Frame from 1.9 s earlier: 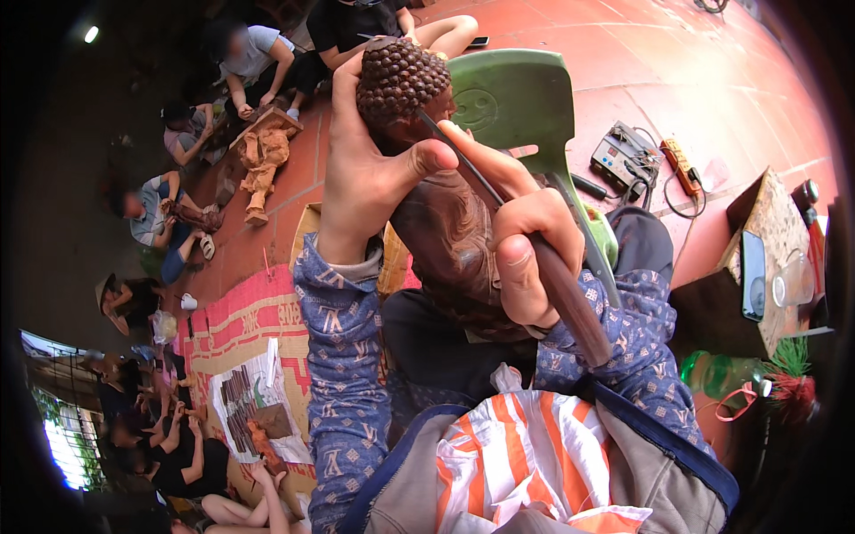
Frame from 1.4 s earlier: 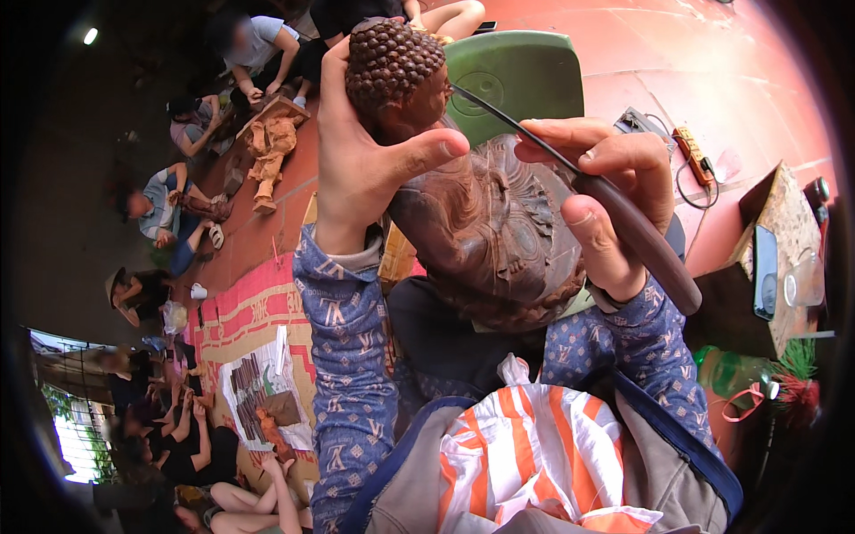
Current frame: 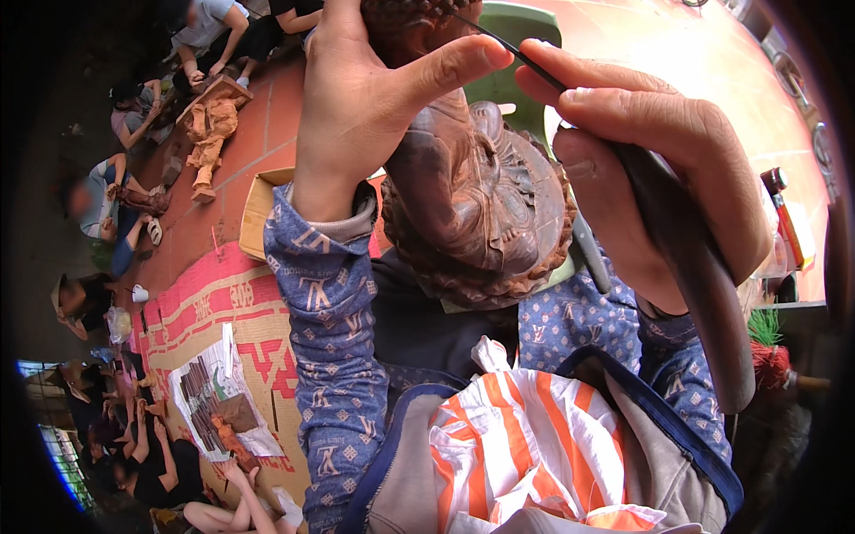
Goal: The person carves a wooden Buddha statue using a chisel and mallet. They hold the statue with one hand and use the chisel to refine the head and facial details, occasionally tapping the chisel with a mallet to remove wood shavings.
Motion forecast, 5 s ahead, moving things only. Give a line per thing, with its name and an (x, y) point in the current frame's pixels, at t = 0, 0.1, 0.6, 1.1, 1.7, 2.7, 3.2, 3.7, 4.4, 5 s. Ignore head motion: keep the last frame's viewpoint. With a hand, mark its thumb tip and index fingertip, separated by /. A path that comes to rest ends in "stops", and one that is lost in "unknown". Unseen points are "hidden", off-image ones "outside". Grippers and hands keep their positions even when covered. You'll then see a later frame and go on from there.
thin chisel with dark wooden handle: (641, 167) (620, 180) (641, 157) (666, 146) (637, 155) (612, 163) (635, 99) (624, 149) (610, 160) (661, 127)
left hand: (521, 41)/outside (504, 47)/outside (508, 36)/outside (524, 73)/outside (544, 89)/outside (528, 77)/outside (487, 38)/outside (480, 60)/outside (476, 52)/outside (481, 62)/outside
right hand: (578, 130)/(583, 90) (565, 134)/(569, 97) (584, 122)/(575, 83) (603, 144)/(595, 97) (580, 131)/(589, 101) (555, 153)/(575, 119) (607, 112)/(592, 66) (572, 148)/(587, 96) (549, 143)/(575, 94) (654, 130)/(622, 77)

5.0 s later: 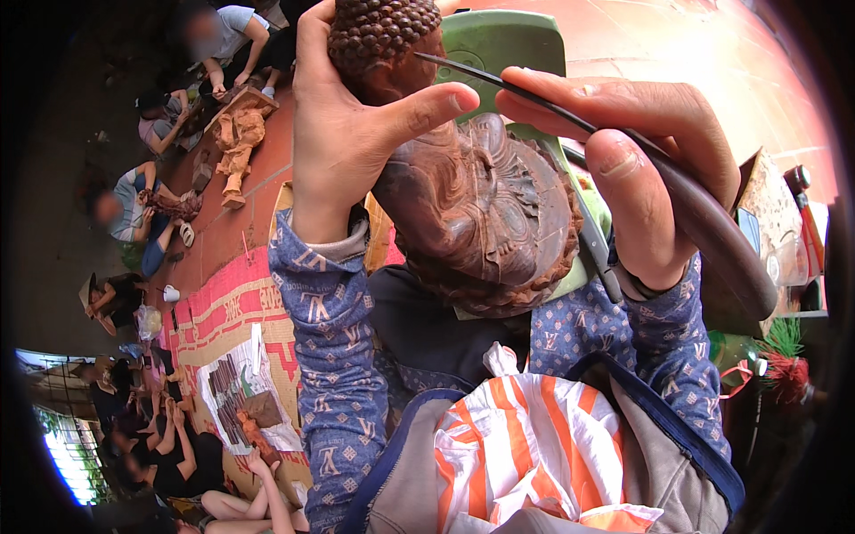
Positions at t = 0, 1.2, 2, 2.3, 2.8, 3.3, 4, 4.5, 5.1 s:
thin chisel with dark wooden handle: (628, 142) (688, 53) (597, 111) (599, 113) (608, 112) (588, 138) (607, 173) (556, 206) (588, 145)
left hand: (456, 86)/(384, 8) (494, 121)/outside (442, 70)/(365, 3) (450, 64)/outside (455, 63)/outside (448, 85)/outside (442, 102)/(318, 5) (437, 91)/(353, 4) (436, 91)/(341, 4)
right hand: (617, 147)/(583, 90) (690, 85)/(577, 41) (616, 92)/(539, 67) (609, 93)/(535, 68) (579, 115)/(527, 76) (576, 162)/(529, 112) (562, 187)/(538, 138) (518, 183)/(511, 155) (562, 191)/(527, 132)

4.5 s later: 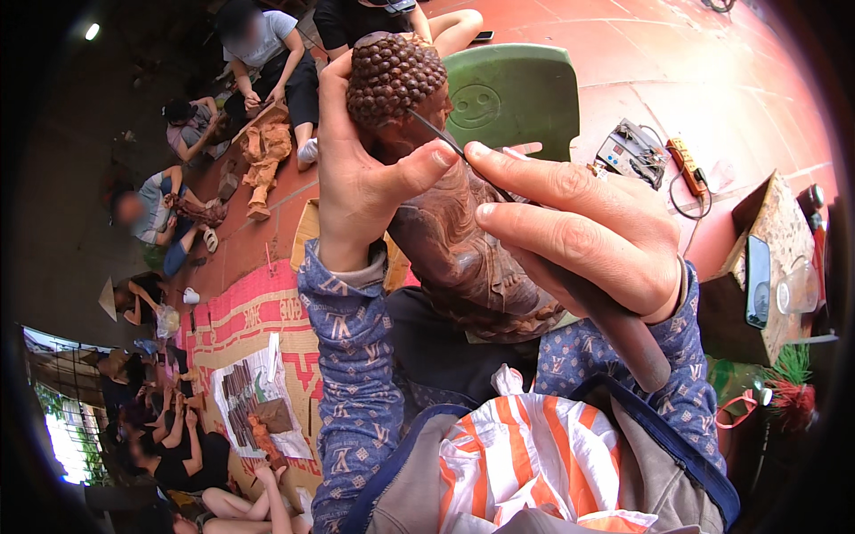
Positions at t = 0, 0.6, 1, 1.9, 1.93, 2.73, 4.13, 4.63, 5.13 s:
thin chisel with dark wooden handle: (545, 248) (576, 193) (551, 238) (552, 230) (551, 229) (550, 221) (495, 227) (498, 228) (520, 216)
right hand: (514, 226)/(505, 204) (552, 233)/(521, 183) (519, 239)/(499, 204) (518, 250)/(505, 196) (518, 249)/(503, 195) (530, 250)/(506, 199) (478, 271)/(445, 196) (473, 287)/(483, 250) (508, 260)/(512, 240)

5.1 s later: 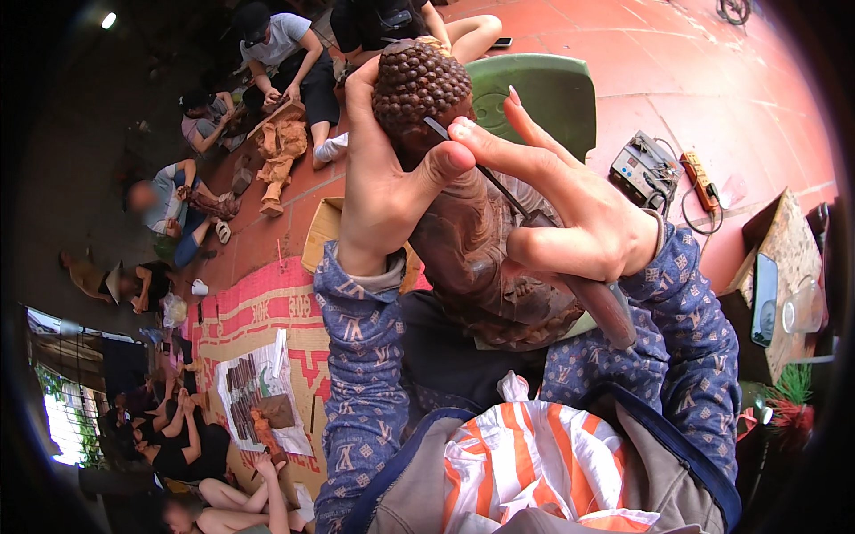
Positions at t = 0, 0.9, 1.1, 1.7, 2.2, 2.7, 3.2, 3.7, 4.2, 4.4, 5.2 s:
thin chisel with dark wooden handle: (537, 224) (556, 225) (561, 228) (562, 223) (558, 220) (598, 170) (609, 155) (596, 203) (544, 221) (540, 217) (526, 226)
left hand: (465, 148)/(390, 52) (486, 169)/(413, 49) (489, 163)/(411, 47) (495, 157)/(415, 46) (502, 156)/(424, 45) (499, 139)/(413, 57) (507, 154)/(416, 56) (367, 93)/(418, 52) (491, 156)/(421, 51) (482, 158)/(422, 56) (487, 178)/(413, 43)
right hand: (523, 267)/(529, 248) (514, 287)/(530, 230) (517, 283)/(537, 229) (519, 275)/(544, 222) (525, 246)/(550, 221) (577, 197)/(592, 158) (602, 190)/(597, 142) (557, 249)/(571, 215) (501, 247)/(513, 220) (499, 238)/(511, 216) (484, 270)/(503, 237)

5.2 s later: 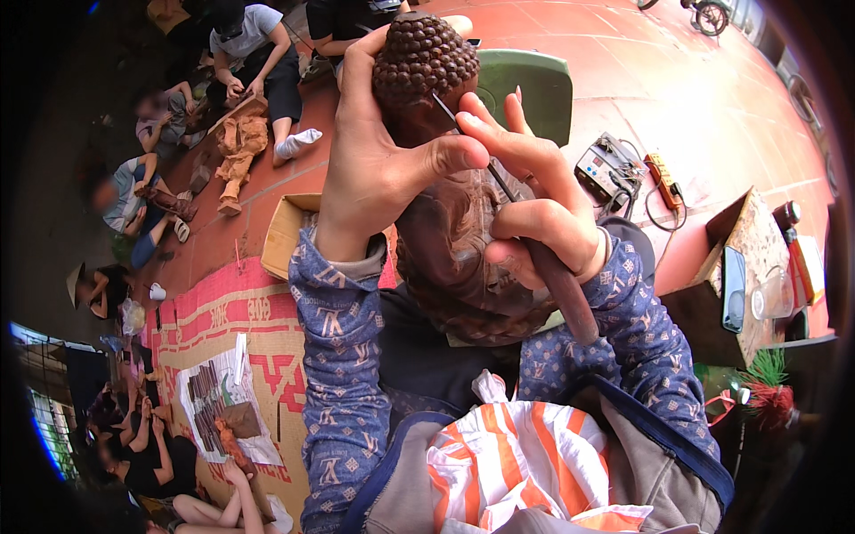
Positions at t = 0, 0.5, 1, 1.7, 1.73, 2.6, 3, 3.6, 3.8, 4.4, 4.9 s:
dark wooden seated Buddha statue: (452, 200) (454, 200) (453, 201) (469, 198) (468, 198) (464, 200) (465, 205) (473, 204) (473, 204) (465, 197) (466, 193)
thin chisel with dark wooden handle: (522, 218) (521, 212) (519, 207) (588, 206) (592, 204) (604, 205) (645, 197) (624, 206) (589, 224) (601, 193) (601, 160)
left hand: (496, 162)/(411, 21) (491, 159)/(415, 31) (509, 152)/(411, 26) (506, 173)/(415, 23) (506, 172)/(415, 24) (505, 167)/(410, 34) (518, 172)/(412, 21) (471, 206)/(439, 172) (443, 193)/(413, 179) (468, 142)/(442, 68) (470, 150)/(436, 65)

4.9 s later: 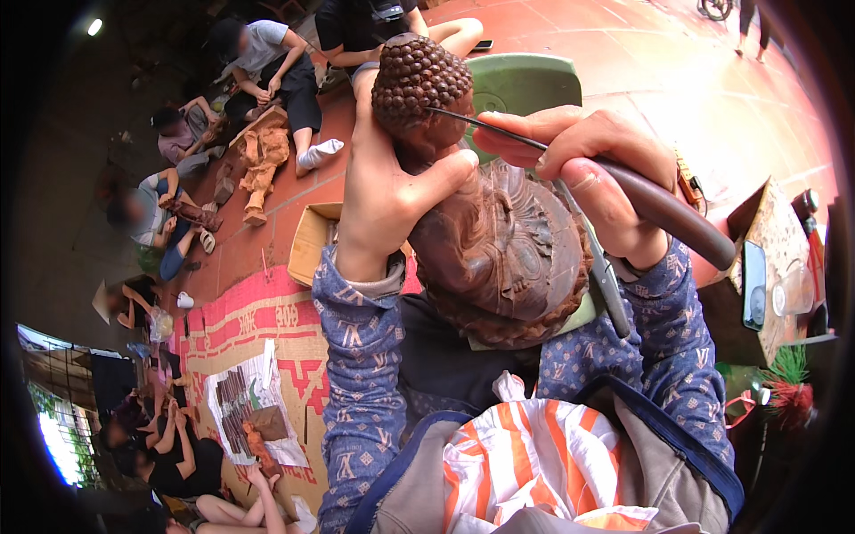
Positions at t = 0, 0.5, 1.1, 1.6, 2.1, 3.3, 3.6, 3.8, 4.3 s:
thin chisel with dark wooden handle: (593, 166) (622, 147) (587, 199) (572, 210) (571, 215) (593, 192) (608, 148) (619, 124) (594, 203)
left hand: (474, 162)/(438, 81) (462, 155)/(442, 96) (480, 161)/(430, 68) (473, 133)/(436, 70) (464, 127)/(441, 73) (492, 157)/(438, 71) (486, 170)/(437, 77) (487, 171)/(435, 77) (476, 148)/(448, 84)
right hand: (559, 171)/(538, 163) (620, 121)/(586, 147) (549, 227)/(554, 194) (551, 213)/(536, 178) (542, 211)/(532, 177) (568, 190)/(550, 170) (578, 156)/(557, 142) (611, 165)/(587, 145) (607, 251)/(566, 211)

